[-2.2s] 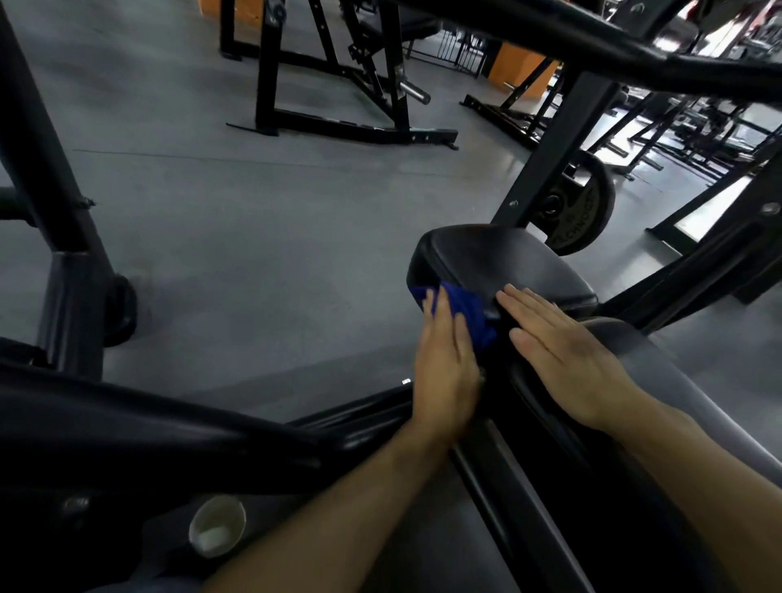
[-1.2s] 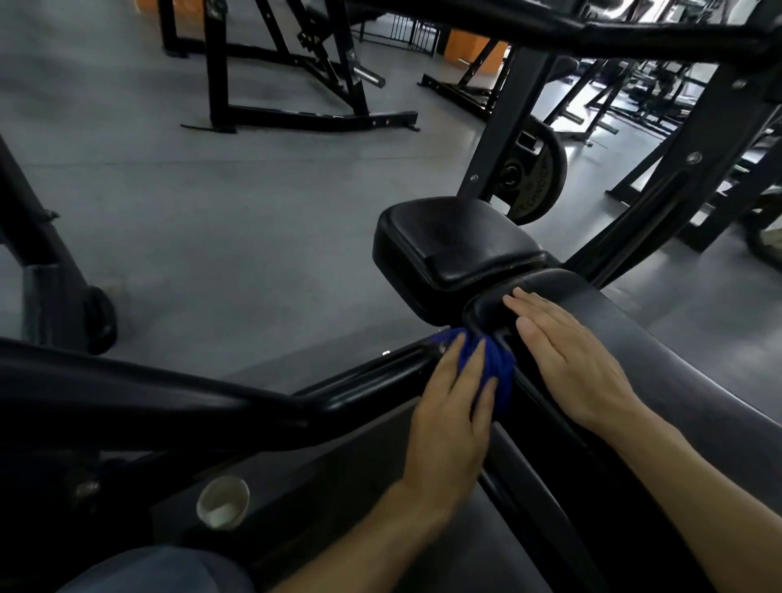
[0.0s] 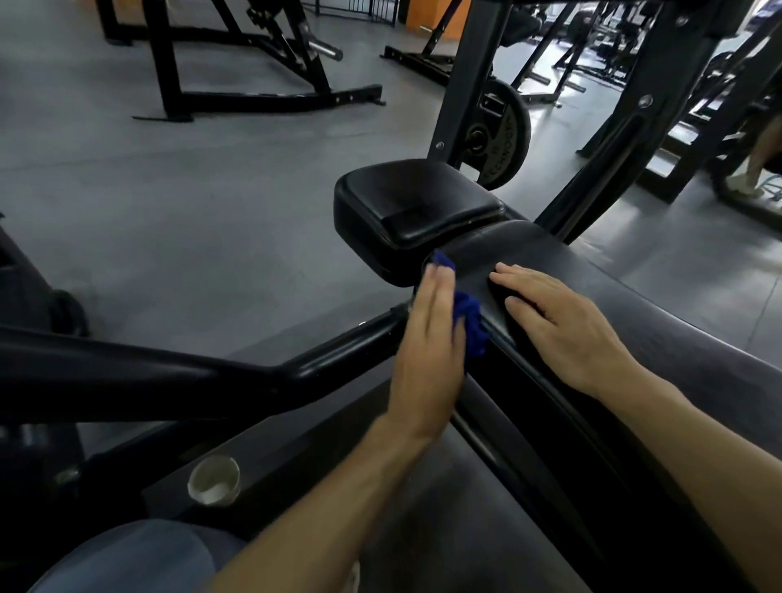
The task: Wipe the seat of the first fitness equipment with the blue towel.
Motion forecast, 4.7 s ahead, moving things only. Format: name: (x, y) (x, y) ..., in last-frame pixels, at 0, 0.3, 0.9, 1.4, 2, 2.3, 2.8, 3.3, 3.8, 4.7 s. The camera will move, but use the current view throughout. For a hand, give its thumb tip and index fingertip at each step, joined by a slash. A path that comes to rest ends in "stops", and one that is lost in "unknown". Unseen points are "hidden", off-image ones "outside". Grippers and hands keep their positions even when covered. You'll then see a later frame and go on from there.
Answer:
blue towel: (463, 311) (476, 284) (502, 349) (535, 369) (547, 384) (549, 389) (561, 399) (619, 460) (691, 546) outside
left hand: (455, 317)/(440, 269) (470, 292)/(469, 260) (484, 379)/(515, 349) (497, 401)/(530, 369) (490, 413)/(540, 374) (520, 395)/(547, 361) (525, 417)/(557, 380) (557, 483)/(618, 436) (637, 591)/(694, 529) outside
right hand: (511, 298)/(490, 269) (516, 299)/(494, 272) (531, 301)/(502, 276) (550, 306)/(520, 281) (556, 324)/(533, 290) (584, 349)/(563, 307) (619, 382)/(598, 338) (714, 469)/(677, 414) outside outside

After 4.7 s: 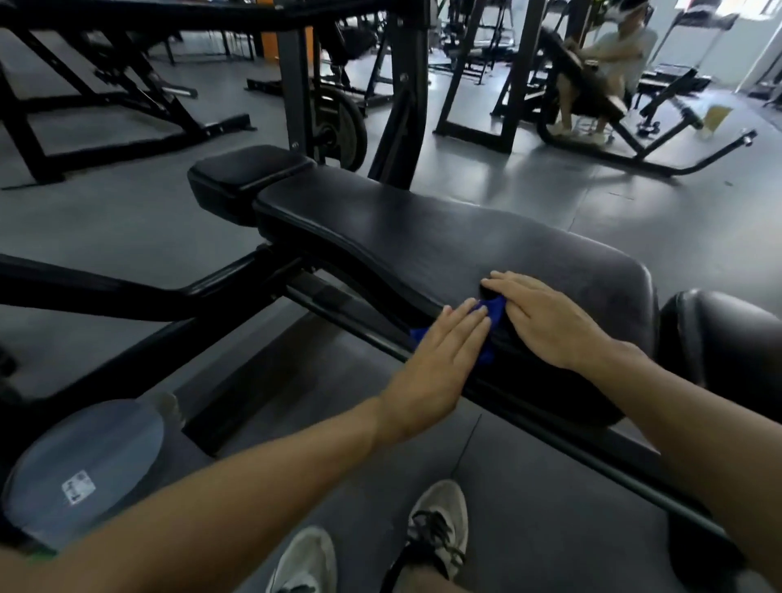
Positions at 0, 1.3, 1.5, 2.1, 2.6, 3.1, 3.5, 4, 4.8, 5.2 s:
blue towel: (481, 320) (613, 379) (625, 376) (673, 384) (741, 395) (709, 366) (691, 398) (677, 417) outside outside
left hand: (456, 352)/(480, 316) (567, 396)/(608, 366) (577, 402)/(616, 368) (637, 418)/(668, 381) (716, 370)/(766, 337) (708, 380)/(703, 350) (650, 418)/(689, 341) (646, 413)/(674, 349) (695, 385)/(720, 345) outside
right hand: (509, 301)/(487, 280) (672, 382)/(648, 338) (688, 390)/(660, 349) (747, 393)/(726, 360) (778, 400)/(777, 360) (692, 389)/(703, 354) (678, 435)/(693, 400) (699, 470)/(685, 422) outside outside

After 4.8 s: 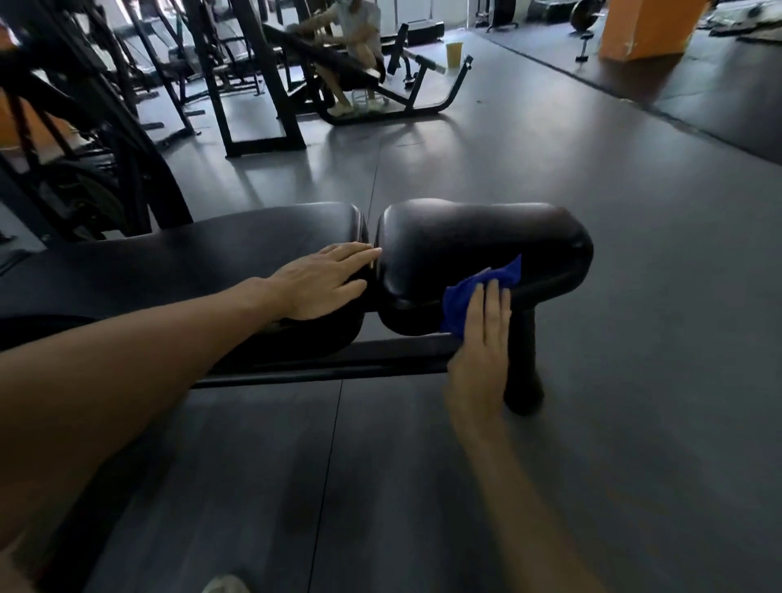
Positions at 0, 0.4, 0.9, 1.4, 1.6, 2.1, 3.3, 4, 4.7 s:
blue towel: (474, 295) (513, 293) (570, 264) (578, 249) (582, 261) (576, 227) (570, 232) (523, 195) (526, 206)
left hand: (368, 283)/(380, 245) (458, 266)/(473, 238) (524, 231)/(541, 217) (558, 226)/(562, 208) (564, 230)/(565, 212) (554, 234)/(540, 229) (562, 237)/(549, 229) (564, 215)/(531, 209) (554, 211)/(478, 208)
right hand: (478, 342)/(491, 286) (491, 310)/(536, 286) (556, 280)/(589, 258) (586, 252)/(593, 240) (575, 268)/(599, 259) (587, 235)/(582, 227) (586, 228)/(568, 230) (537, 184)/(517, 210) (543, 204)/(521, 208)

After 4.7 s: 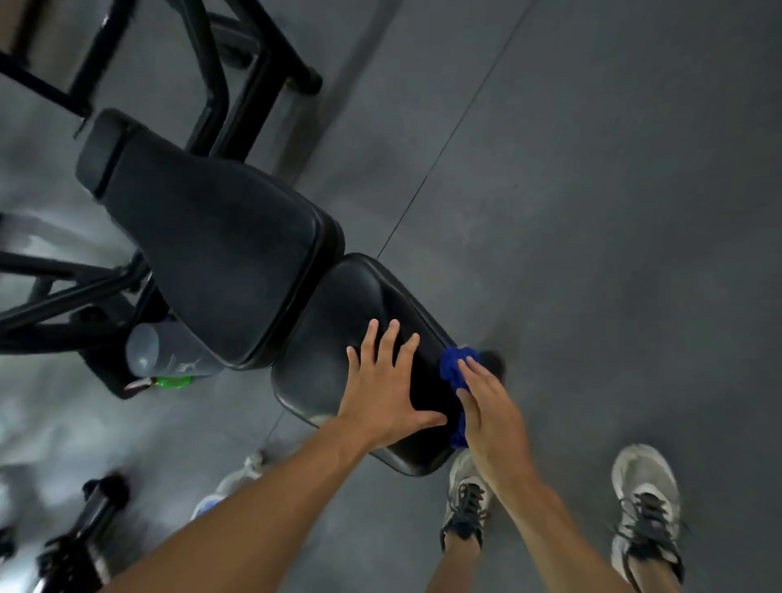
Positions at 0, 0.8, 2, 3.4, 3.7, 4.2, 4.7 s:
blue towel: (456, 370) (449, 350) (410, 294) (333, 216) (313, 205) (288, 181) (275, 173)
left hand: (447, 416)/(412, 332) (446, 414)/(409, 332) (422, 353)/(347, 287) (304, 229)/(291, 221) (287, 211)/(277, 207) (277, 198)/(267, 199) (268, 192)/(254, 192)
right hand: (461, 391)/(459, 362) (443, 364)/(446, 325) (408, 291)/(402, 274) (333, 214)/(326, 209) (312, 204)/(308, 197) (286, 179)/(285, 176) (272, 172)/(269, 167)

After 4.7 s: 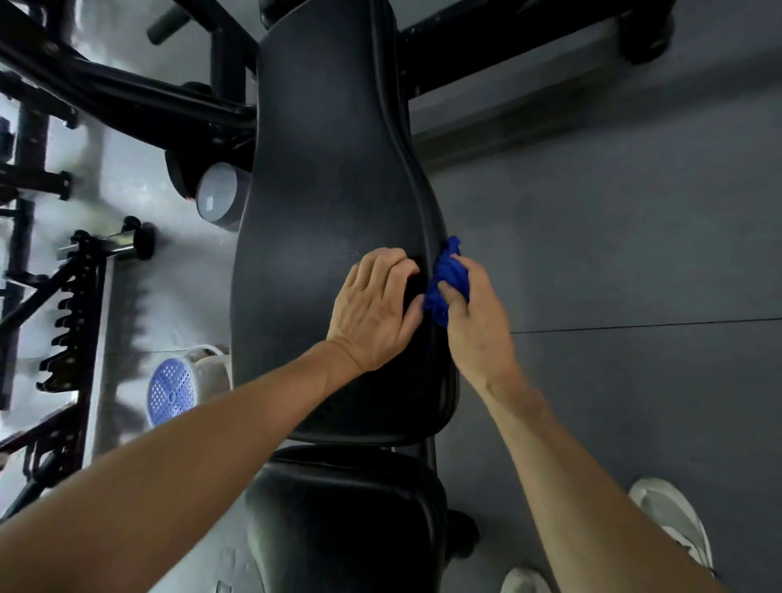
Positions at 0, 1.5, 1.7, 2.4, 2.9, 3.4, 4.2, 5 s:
blue towel: (447, 279) (435, 208) (439, 225) (409, 142) (402, 115) (414, 137) (403, 97) (388, 45)
left hand: (416, 293)/(404, 267) (418, 271)/(389, 204) (419, 267)/(392, 199) (411, 222)/(371, 135) (412, 218)/(374, 134) (397, 159)/(375, 139) (371, 103)/(358, 74) (361, 24)/(354, 7)
right hand: (444, 282)/(450, 255) (431, 204)/(432, 194) (433, 221)/(439, 206) (402, 134)/(409, 127) (398, 106)/(404, 103) (412, 136)/(408, 127) (404, 92)/(404, 81) (391, 50)/(385, 16)

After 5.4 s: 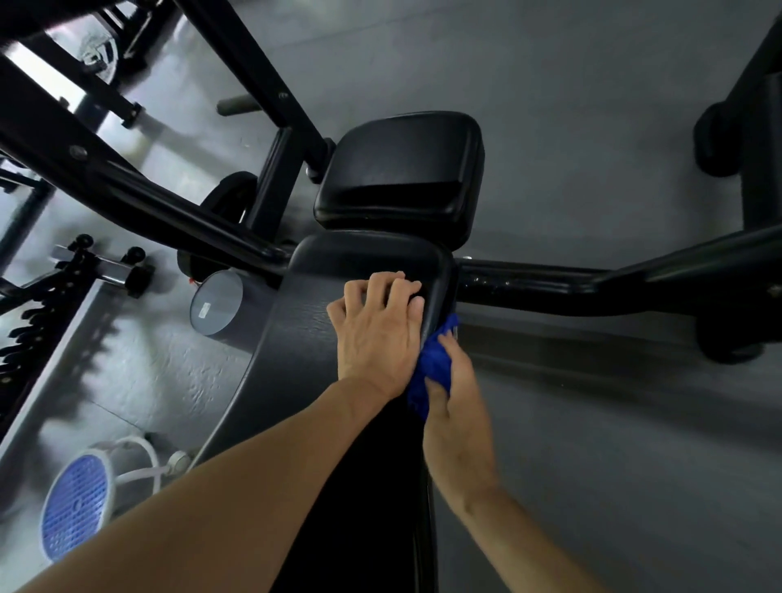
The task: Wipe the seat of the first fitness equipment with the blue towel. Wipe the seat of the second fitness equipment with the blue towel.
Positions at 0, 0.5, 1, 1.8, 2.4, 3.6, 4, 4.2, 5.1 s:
blue towel: (433, 363) (444, 337) (461, 324) (478, 204) (483, 153) (399, 338) outside hidden hidden
left hand: (413, 300)/(409, 290) (412, 302)/(409, 292) (416, 274)/(412, 272) (438, 233)/(436, 191) (439, 234)/(437, 191) (376, 351)/(372, 301) outside unknown
right hand: (433, 372)/(439, 325) (445, 342)/(443, 297) (469, 334)/(455, 299) (488, 222)/(480, 180) (480, 160)/(484, 138) (395, 358)/(396, 308) outside unknown

